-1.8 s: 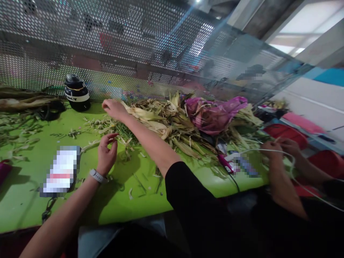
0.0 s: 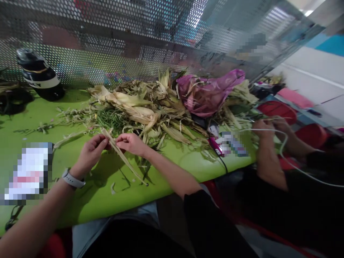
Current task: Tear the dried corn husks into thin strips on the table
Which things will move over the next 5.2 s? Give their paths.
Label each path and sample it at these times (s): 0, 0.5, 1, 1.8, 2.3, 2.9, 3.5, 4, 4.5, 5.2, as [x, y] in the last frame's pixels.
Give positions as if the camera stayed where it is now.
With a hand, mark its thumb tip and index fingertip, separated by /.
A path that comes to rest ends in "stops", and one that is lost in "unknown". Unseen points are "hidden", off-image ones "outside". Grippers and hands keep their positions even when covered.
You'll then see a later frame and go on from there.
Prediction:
pale dried corn husk leaf: [124, 157] [115, 156] [121, 157] [120, 159] [118, 156] [117, 153] [110, 156] [111, 156] [118, 153] [111, 160]
left hand: [111, 140]/[111, 142] [110, 141]/[112, 137] [110, 141]/[112, 139] [112, 144]/[113, 141] [113, 144]/[113, 141] [111, 145]/[111, 143] [112, 144]/[111, 134] [113, 149]/[113, 145] [111, 144]/[107, 140] [117, 149]/[115, 142]
right hand: [116, 144]/[115, 145] [115, 147]/[113, 148] [117, 146]/[116, 149] [116, 148]/[117, 149] [114, 144]/[115, 145] [115, 140]/[117, 143] [118, 138]/[121, 141] [115, 141]/[120, 144] [116, 143]/[121, 145] [117, 144]/[121, 146]

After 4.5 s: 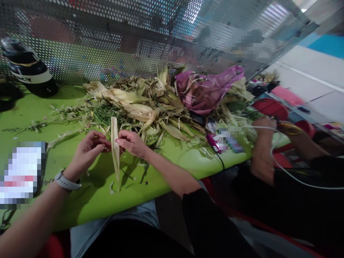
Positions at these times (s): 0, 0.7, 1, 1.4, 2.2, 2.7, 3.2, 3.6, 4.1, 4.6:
pale dried corn husk leaf: [116, 152] [109, 160] [110, 155] [111, 157] [111, 159] [112, 162] [113, 161] [113, 161] [112, 157] [62, 170]
thin corn husk strip: hidden hidden hidden hidden hidden hidden hidden hidden [129, 146] [128, 127]
left hand: [108, 143]/[104, 139] [114, 148]/[113, 141] [115, 146]/[111, 149] [115, 146]/[114, 153] [114, 147]/[112, 151] [112, 151]/[112, 153] [111, 150]/[109, 155] [112, 150]/[109, 155] [113, 168]/[113, 174] [82, 138]/[78, 145]
right hand: [114, 142]/[119, 144] [114, 143]/[119, 145] [108, 147]/[113, 146] [116, 143]/[115, 146] [112, 148]/[113, 148] [116, 150]/[117, 153] [116, 148]/[119, 150] [115, 147]/[117, 147] [131, 126]/[131, 129] [132, 118]/[136, 123]

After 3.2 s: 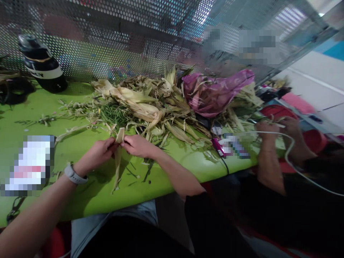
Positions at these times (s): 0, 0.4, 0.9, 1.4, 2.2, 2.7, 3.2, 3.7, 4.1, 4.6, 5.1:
pale dried corn husk leaf: [118, 158] [118, 158] [119, 153] [71, 162] [111, 156] [116, 145] [123, 146] [100, 129] [99, 129] [95, 125] [98, 128]
thin corn husk strip: hidden hidden [133, 144] [134, 125] [125, 105] hidden hidden hidden hidden hidden hidden
left hand: [117, 147]/[114, 151] [118, 147]/[114, 151] [120, 163]/[119, 170] [91, 132]/[87, 139] [113, 146]/[116, 154] [121, 150]/[119, 156] unknown
right hand: [121, 145]/[124, 147] [121, 144]/[122, 144] [137, 125]/[136, 127] [138, 117]/[142, 121] [136, 101]/[136, 103] [111, 144]/[120, 147] [137, 151]/[139, 151] [119, 144]/[121, 145] [142, 131]/[144, 128] [148, 134]/[152, 133] [141, 134]/[145, 133]

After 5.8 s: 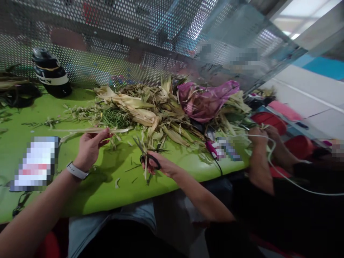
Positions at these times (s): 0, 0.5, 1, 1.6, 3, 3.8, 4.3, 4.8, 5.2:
pale dried corn husk leaf: [96, 132] [99, 135] [100, 133] [113, 138] [115, 130] [115, 146] [120, 137] stops
black-handled scissors: [146, 156] [135, 144] [135, 143] [144, 135] [144, 132] hidden hidden hidden hidden
left hand: [109, 131]/[108, 131] [113, 134]/[107, 136] [112, 132]/[110, 132] [119, 140]/[119, 139] [115, 135]/[119, 141] [121, 142]/[120, 143] [122, 139]/[120, 142] [121, 143]/[120, 141] [118, 144]/[119, 142]
right hand: [147, 162]/[145, 161] [126, 152]/[133, 150] [128, 151]/[136, 151] [133, 146]/[141, 139] [136, 139]/[140, 132] [117, 138]/[125, 135] [126, 136]/[124, 134] [125, 140]/[124, 140] [124, 142]/[123, 142]

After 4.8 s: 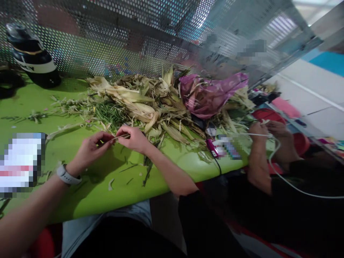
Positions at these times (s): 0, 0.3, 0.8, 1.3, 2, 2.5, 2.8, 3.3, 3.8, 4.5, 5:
pale dried corn husk leaf: [113, 139] [114, 138] [103, 126] [95, 123] [104, 122] [99, 120] [100, 123] [100, 120] [104, 122] [104, 121] [96, 122]
left hand: [114, 142]/[114, 140] [111, 143]/[112, 140] [95, 130]/[89, 123] [112, 139]/[108, 140] [113, 139]/[111, 141] [109, 137]/[105, 140] [110, 138]/[109, 140] [110, 141]/[110, 140] [108, 138]/[105, 138] [111, 139]/[108, 140] [114, 144]/[113, 139]
right hand: [119, 139]/[117, 138] [118, 141]/[116, 141] [120, 128]/[119, 130] [109, 143]/[109, 136] [112, 137]/[112, 141] [109, 145]/[106, 142] [109, 141]/[112, 141] [112, 137]/[113, 127] [114, 142]/[109, 137] [114, 138]/[113, 139] [114, 137]/[113, 128]

